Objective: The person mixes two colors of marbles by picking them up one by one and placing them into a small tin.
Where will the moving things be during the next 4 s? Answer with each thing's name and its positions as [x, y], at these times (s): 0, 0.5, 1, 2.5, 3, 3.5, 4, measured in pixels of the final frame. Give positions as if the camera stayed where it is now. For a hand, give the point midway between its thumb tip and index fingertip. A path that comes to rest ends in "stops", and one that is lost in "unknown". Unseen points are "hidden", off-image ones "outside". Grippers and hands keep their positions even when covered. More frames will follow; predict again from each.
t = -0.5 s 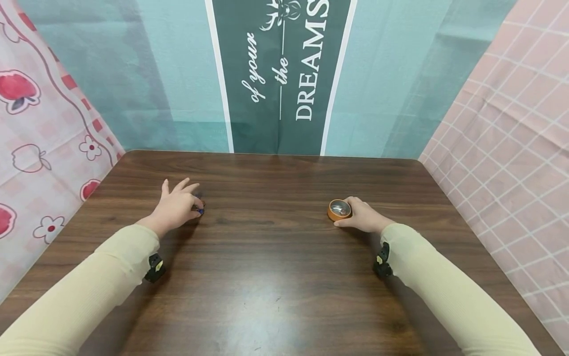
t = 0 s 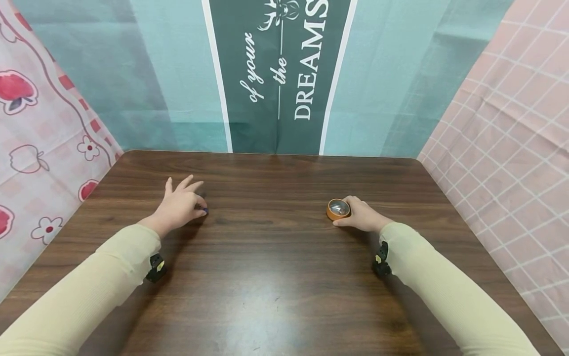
blue glass marble: [205, 211] [215, 211] [226, 208] [243, 206] [249, 205] [253, 206] [262, 205]
left hand: [208, 215] [217, 214] [228, 212] [247, 210] [252, 210] [256, 211] [266, 210]

